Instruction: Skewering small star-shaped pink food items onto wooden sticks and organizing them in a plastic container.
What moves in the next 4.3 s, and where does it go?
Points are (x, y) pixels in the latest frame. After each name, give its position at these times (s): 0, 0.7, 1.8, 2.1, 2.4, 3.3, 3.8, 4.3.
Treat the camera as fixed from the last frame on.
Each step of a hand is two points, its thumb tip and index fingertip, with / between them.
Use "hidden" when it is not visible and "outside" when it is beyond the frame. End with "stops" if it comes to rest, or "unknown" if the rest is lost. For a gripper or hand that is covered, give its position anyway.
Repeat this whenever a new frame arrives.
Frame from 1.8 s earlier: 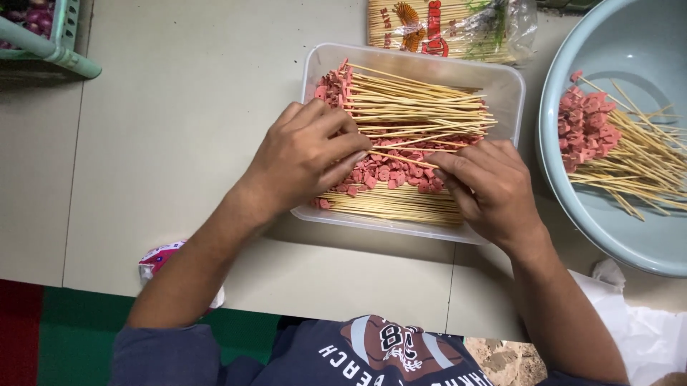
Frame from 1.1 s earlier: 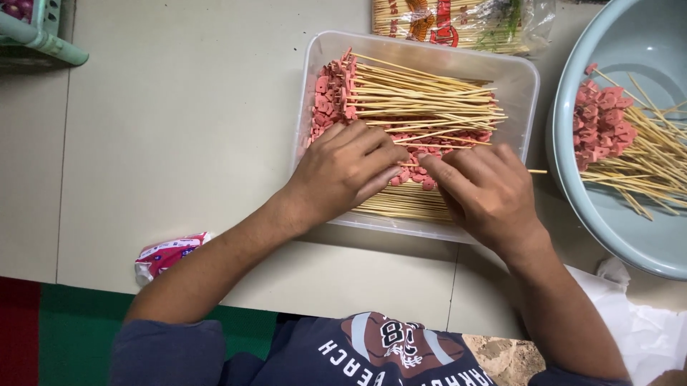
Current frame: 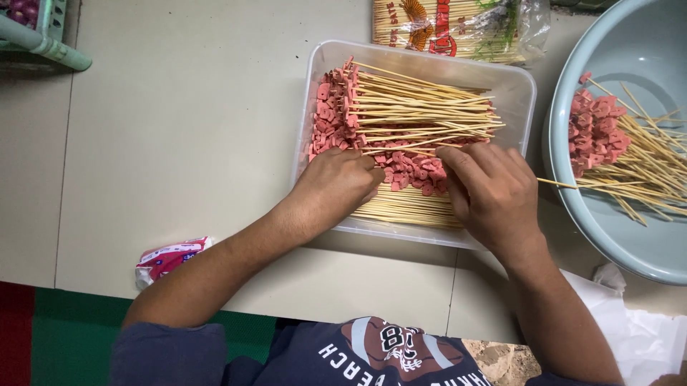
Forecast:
thin wooden skewer: (495, 169) (495, 169) (475, 173) (476, 174) (477, 174) (476, 175) (474, 174) (424, 114)
small pink star-shaped food piece: hidden (392, 159) (393, 151) (395, 152) (396, 155) (395, 157) (391, 157) (344, 102)
left hand: (374, 189)/(367, 184) (392, 164)/(394, 160) (386, 154)/(392, 145) (389, 161)/(392, 145) (390, 167)/(392, 150) (388, 161)/(393, 153) (387, 161)/(388, 155) (339, 100)/(341, 101)
right hand: (448, 167)/(441, 155) (461, 160)/(455, 151) (444, 168)/(436, 157) (444, 168)/(436, 157) (444, 169)/(435, 160) (443, 169)/(434, 162) (443, 170)/(434, 161) (453, 124)/(445, 119)

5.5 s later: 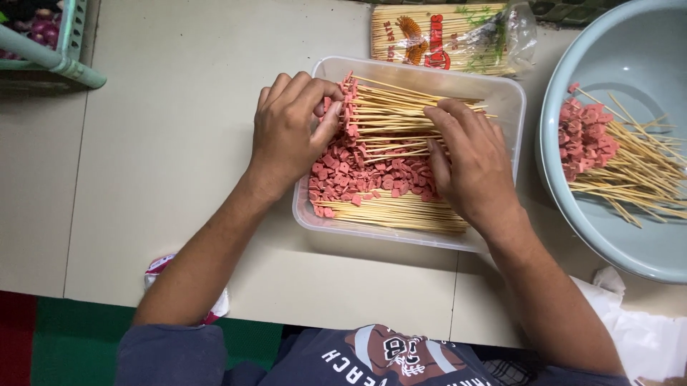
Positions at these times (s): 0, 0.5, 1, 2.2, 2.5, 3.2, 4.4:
left hand: (337, 106)/(337, 101) (340, 110)/(347, 101) (381, 204)/(384, 194) (367, 214)/(366, 204) (367, 214)/(362, 206) (365, 208)/(359, 205) (386, 191)/(380, 182)
right hand: (433, 142)/(426, 111) (445, 135)/(440, 114) (421, 198)/(419, 193) (411, 217)/(410, 206) (412, 217)/(411, 208) (414, 211)/(416, 210) (410, 195)/(407, 189)

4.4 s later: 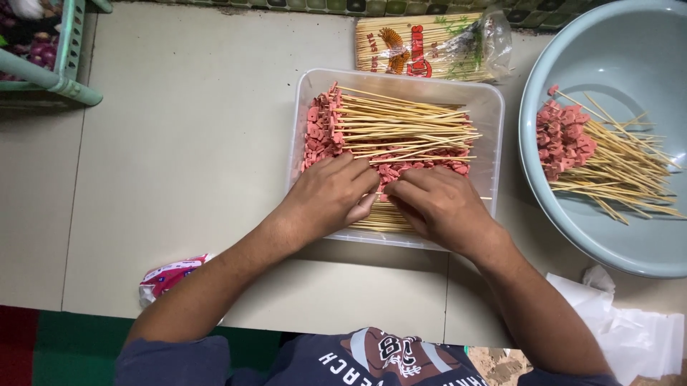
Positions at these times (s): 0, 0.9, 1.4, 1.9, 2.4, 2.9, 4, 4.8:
thin wooden skewer: (419, 196) (452, 188) stops
left hand: (373, 195)/(366, 187) (370, 190)/(365, 187) (366, 201)/(376, 194) (364, 200)/(368, 195) (365, 204)/(366, 194) (365, 204)/(368, 196) (362, 206)/(366, 199) (372, 174)/(375, 164)
right hand: (396, 199)/(393, 193) (399, 184)/(390, 186) (411, 177)/(404, 172) stops

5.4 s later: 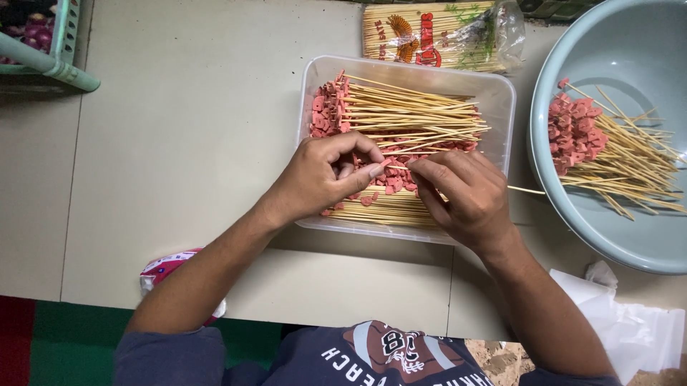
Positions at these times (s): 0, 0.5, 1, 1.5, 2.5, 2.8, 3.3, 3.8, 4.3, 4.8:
thin wooden skewer: (464, 179) (463, 180) (463, 180) (461, 179) (406, 111) (407, 111) hidden hidden hidden hidden
small pink star-shaped food piece: (385, 164) (387, 169) (386, 167) (384, 170) (334, 108) (336, 108) hidden hidden hidden hidden
left hand: (374, 171)/(379, 160) (383, 175)/(388, 159) (383, 175)/(385, 158) (382, 173)/(383, 166) (328, 107)/(326, 105) (328, 110)/(327, 105) (363, 153)/(368, 145) (368, 208)/(367, 200) stops
right hand: (417, 170)/(411, 169) (416, 170)/(410, 169) (414, 170)/(409, 169) (414, 174)/(408, 171) (428, 132)/(416, 111) (423, 136)/(413, 110) (434, 138)/(431, 127) (416, 214)/(417, 208) (407, 214)/(406, 207) (411, 212)/(408, 207)

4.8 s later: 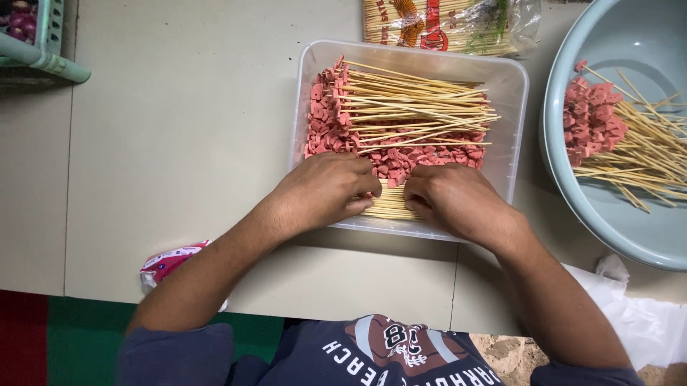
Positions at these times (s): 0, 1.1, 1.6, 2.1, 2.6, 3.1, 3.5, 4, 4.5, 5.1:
thin wooden skewer: hidden (396, 189) (396, 175) (459, 179) (454, 185) (457, 183) (458, 184) (452, 188) (450, 186) (451, 177)
small pink star-shaped food piece: hidden hidden hidden hidden hidden hidden (350, 168) (358, 174) (365, 175) (369, 162)
left hand: (368, 204)/(368, 194) (378, 191)/(383, 173) (348, 172)/(350, 161) (373, 166)/(370, 160) (316, 166)/(325, 165) (329, 168)/(330, 164) (348, 174)/(344, 160) (354, 180)/(353, 163) (362, 180)/(360, 165) (364, 167)/(366, 155)
right hand: (415, 206)/(411, 201) (415, 205)/(418, 201) (438, 187)/(441, 182) (413, 181)/(415, 163) (408, 182)/(407, 173) (418, 178)/(404, 171) (416, 179)/(403, 173) (411, 184)/(400, 179) (410, 181)/(399, 176) (407, 172)/(398, 165)

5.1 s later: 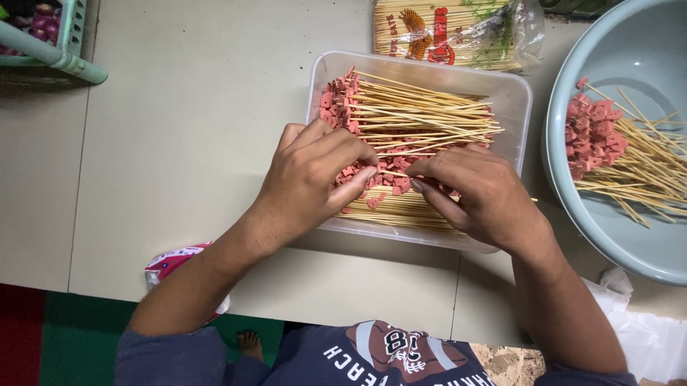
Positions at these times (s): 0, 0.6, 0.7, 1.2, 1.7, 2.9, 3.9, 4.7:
thin wooden skewer: (456, 186) (454, 164) (453, 161) (420, 117) (416, 99) hidden hidden hidden
small pink star-shaped food piece: (377, 168) (375, 150) (374, 147) (345, 105) (343, 86) hidden hidden hidden
left hand: (372, 173)/(374, 162) (368, 154)/(373, 146) (368, 149)/(371, 140) (340, 108)/(342, 102) (335, 89)/(337, 85) (334, 97)/(338, 90) (390, 200)/(385, 193) (393, 195)/(387, 192)
right hand: (414, 180)/(405, 172) (412, 160)/(403, 153) (413, 156)/(401, 148) (447, 126)/(432, 129) (430, 129)/(423, 101) (417, 144)/(414, 112) (415, 213)/(421, 209) (423, 209)/(426, 210)

